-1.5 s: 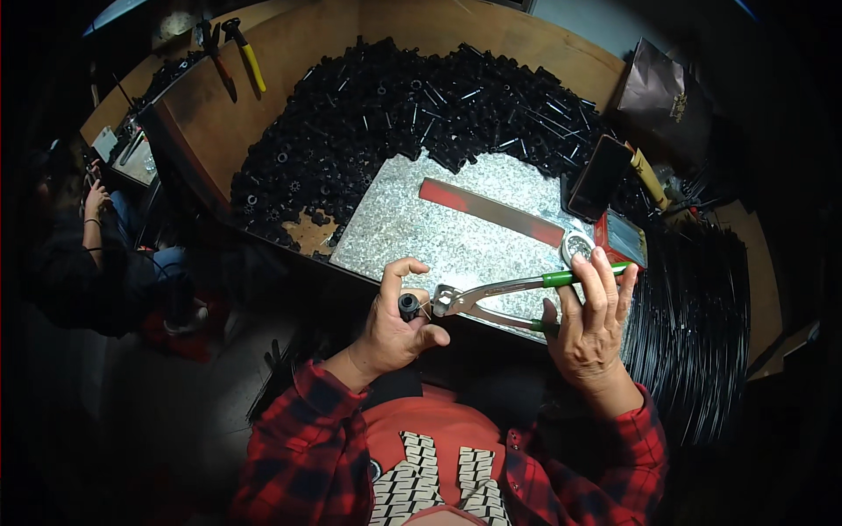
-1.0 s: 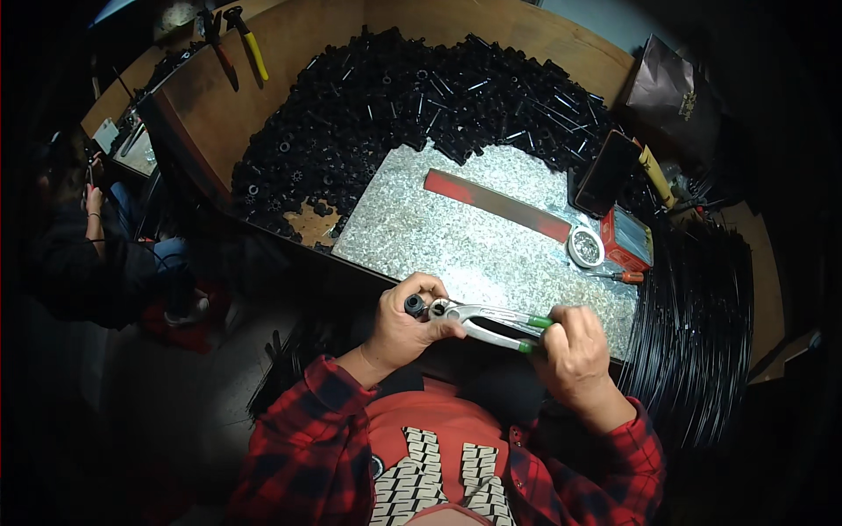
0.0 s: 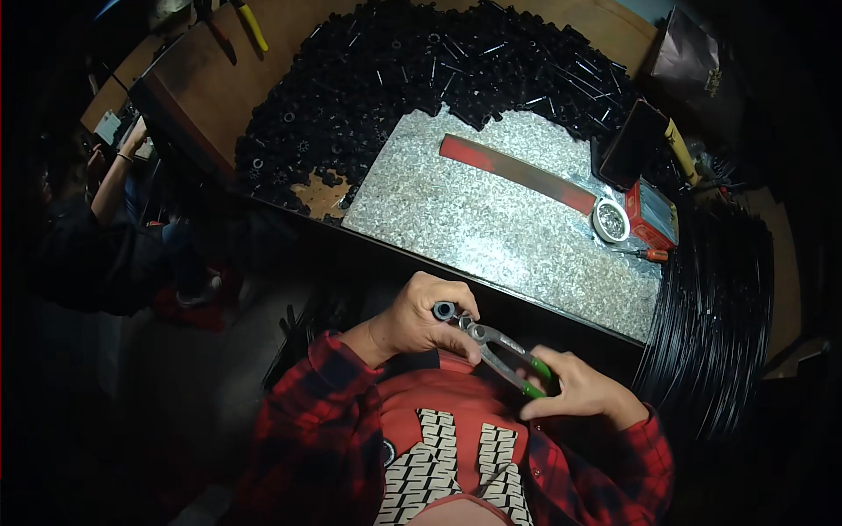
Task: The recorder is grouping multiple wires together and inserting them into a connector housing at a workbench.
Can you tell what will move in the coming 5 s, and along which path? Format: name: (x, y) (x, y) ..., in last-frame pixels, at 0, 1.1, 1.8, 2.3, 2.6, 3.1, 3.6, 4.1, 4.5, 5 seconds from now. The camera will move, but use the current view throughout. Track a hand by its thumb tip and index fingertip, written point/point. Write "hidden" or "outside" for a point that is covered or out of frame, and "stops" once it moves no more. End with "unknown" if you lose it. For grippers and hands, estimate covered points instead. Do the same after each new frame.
green-handled pincers: (503, 355) (561, 277) (592, 196) (612, 177) (552, 290) (535, 301) (534, 303) (519, 302) (502, 295) (480, 312)
umbrella rib assembly with black hub: (445, 310) (438, 295) (465, 320) (474, 309) (477, 304) (463, 305) (462, 303) (458, 308) (454, 308) (442, 309)
left hand: (467, 377)/(475, 320) (470, 345)/(468, 269) (507, 370)/(492, 285) (514, 356)/(499, 275) (519, 347)/(499, 266) (508, 341)/(487, 261) (504, 334)/(485, 263) (504, 339)/(483, 262) (494, 352)/(477, 272) (490, 342)/(471, 270)
right hand: (532, 404)/(528, 378) (572, 297)/(579, 290) (616, 217)/(618, 217) (611, 214)/(615, 222) (499, 301)/(504, 302) (472, 321)/(481, 310) (470, 319)/(480, 308) (474, 324)/(479, 312) (467, 319)/(475, 310) (460, 321)/(464, 310)

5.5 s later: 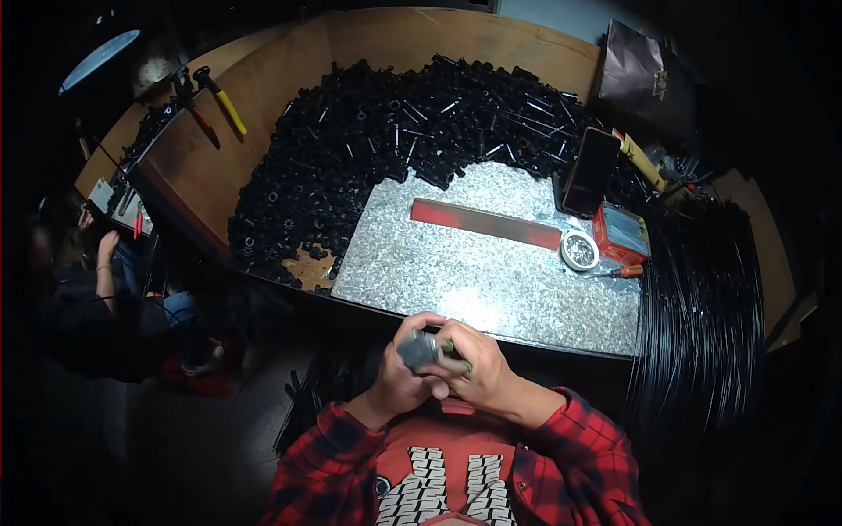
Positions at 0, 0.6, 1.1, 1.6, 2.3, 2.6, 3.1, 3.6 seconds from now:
green-handled pincers: (432, 352) (468, 367) (475, 365) (469, 368) (465, 382) (517, 312) (508, 314) (509, 317)
umbrella rib assembly with black hub: (405, 353) (378, 344) (403, 355) (403, 351) (401, 355) (183, 353) (244, 379) (324, 405)
left hand: (455, 388)/(437, 320) (421, 381)/(405, 305) (455, 389)/(429, 314) (456, 391)/(424, 314) (444, 361)/(421, 314) (136, 390)/(161, 285) (259, 373)/(254, 365) (334, 398)/(331, 396)
right hand: (425, 365)/(439, 350) (515, 385)/(482, 340) (522, 369)/(493, 337) (521, 383)/(491, 344) (513, 400)/(485, 356) (532, 354)/(530, 302) (519, 343)/(517, 295) (518, 348)/(518, 299)

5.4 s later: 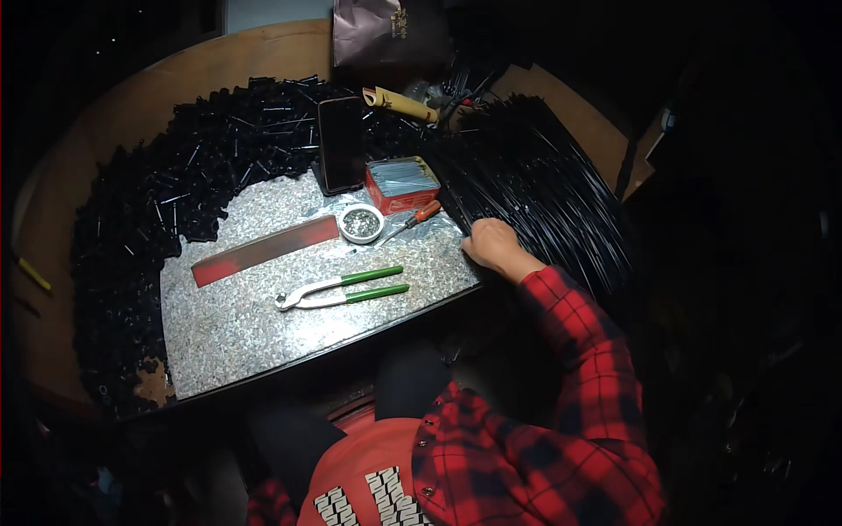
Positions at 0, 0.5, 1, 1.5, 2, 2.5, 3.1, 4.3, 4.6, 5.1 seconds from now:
green-handled pincers: (342, 289) (342, 289) (342, 289) (342, 289) (342, 289) (342, 289) hidden (353, 280) (398, 264) (398, 264)
bundle of black metal ribs: hidden (502, 208) (518, 162) (429, 142) (227, 235) (218, 227) (204, 281) (168, 301) (212, 256) (272, 309)
right hand: (470, 240)/(483, 238) (491, 211)/(504, 212) (513, 183)/(525, 188) (464, 198)/(484, 195) (336, 298)/(354, 277) (310, 289)/(330, 274) (286, 329)/(264, 270) (383, 285)/(376, 267) (334, 363)/(316, 364) (332, 386)/(343, 389)

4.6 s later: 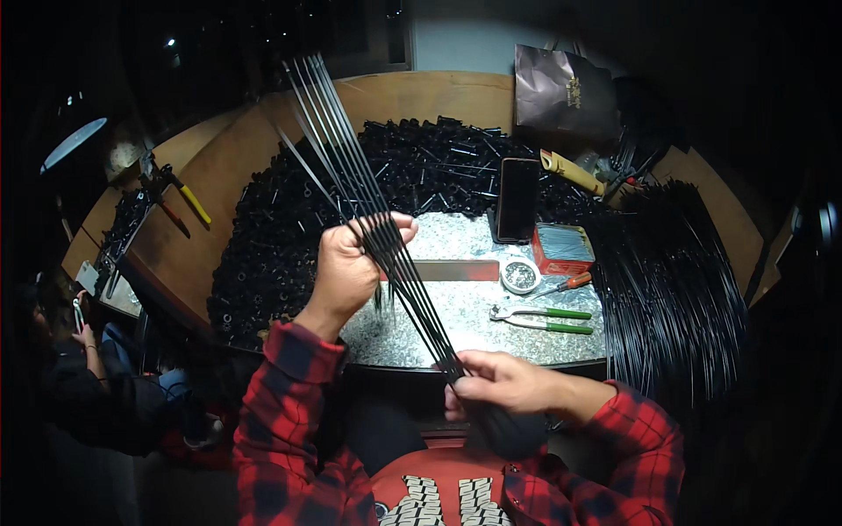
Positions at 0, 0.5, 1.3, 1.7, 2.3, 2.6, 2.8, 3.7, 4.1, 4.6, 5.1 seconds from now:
bundle of black metal ribs: (392, 260) (419, 320) (435, 320) stops
left hand: (405, 236)/(407, 226) (428, 337)/(448, 313) (443, 385)/(452, 334) (442, 381)/(448, 331) (431, 370)/(442, 326) (434, 374)/(448, 331) (433, 374)/(446, 330) (443, 385)/(448, 329) (447, 386)/(446, 328) (437, 377)/(447, 326) (449, 382)/(442, 326)
right hand: (459, 377)/(441, 374) (440, 402)/(447, 409) (462, 416)/(468, 405) (437, 387)/(440, 370) (451, 389)/(433, 373) (442, 389)/(431, 375) (445, 388)/(434, 376) (557, 258)/(555, 251) (571, 250)/(574, 249) (503, 249)/(491, 242) (469, 261)/(462, 255)

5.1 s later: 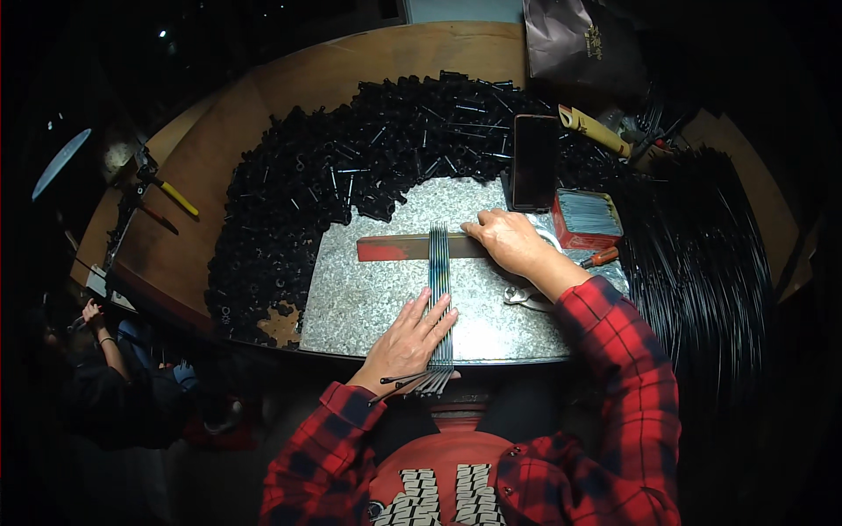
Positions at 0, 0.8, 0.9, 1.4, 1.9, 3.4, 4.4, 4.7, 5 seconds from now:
right hand: (482, 234)/(474, 227) (482, 226)/(476, 222) (486, 223)/(484, 221) (487, 226)/(483, 223) (478, 225)/(472, 223) (607, 214)/(603, 212) (481, 229)/(467, 219) (481, 230)/(471, 221) (481, 229)/(474, 223)

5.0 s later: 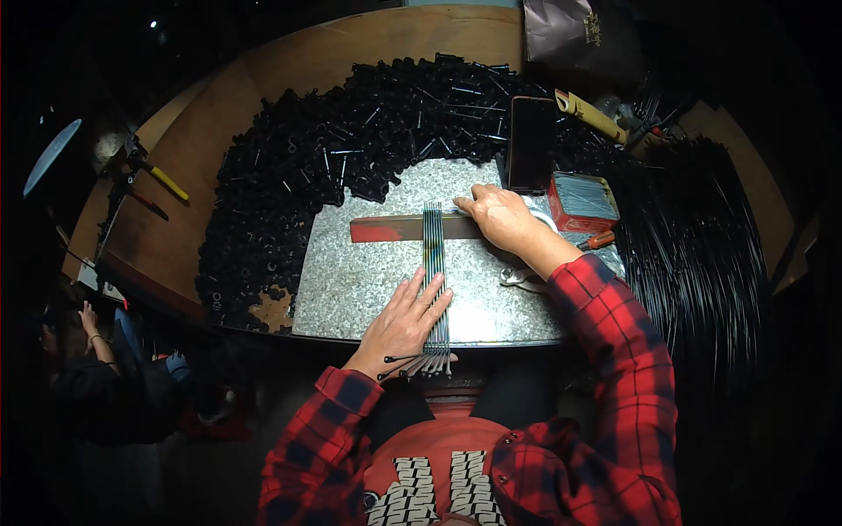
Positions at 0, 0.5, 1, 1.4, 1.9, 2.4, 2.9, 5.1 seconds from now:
bundle of black metal ribs: (434, 284) (434, 285) (433, 287) (433, 288) (433, 288) (434, 289) (435, 287) (417, 297)
right hand: (476, 211)/(469, 205) (473, 211)/(462, 203) (476, 203)/(474, 201) (476, 206)/(473, 205) (466, 206)/(465, 203) (466, 211)/(446, 198) (594, 204)/(596, 199) (547, 336)/(530, 320)

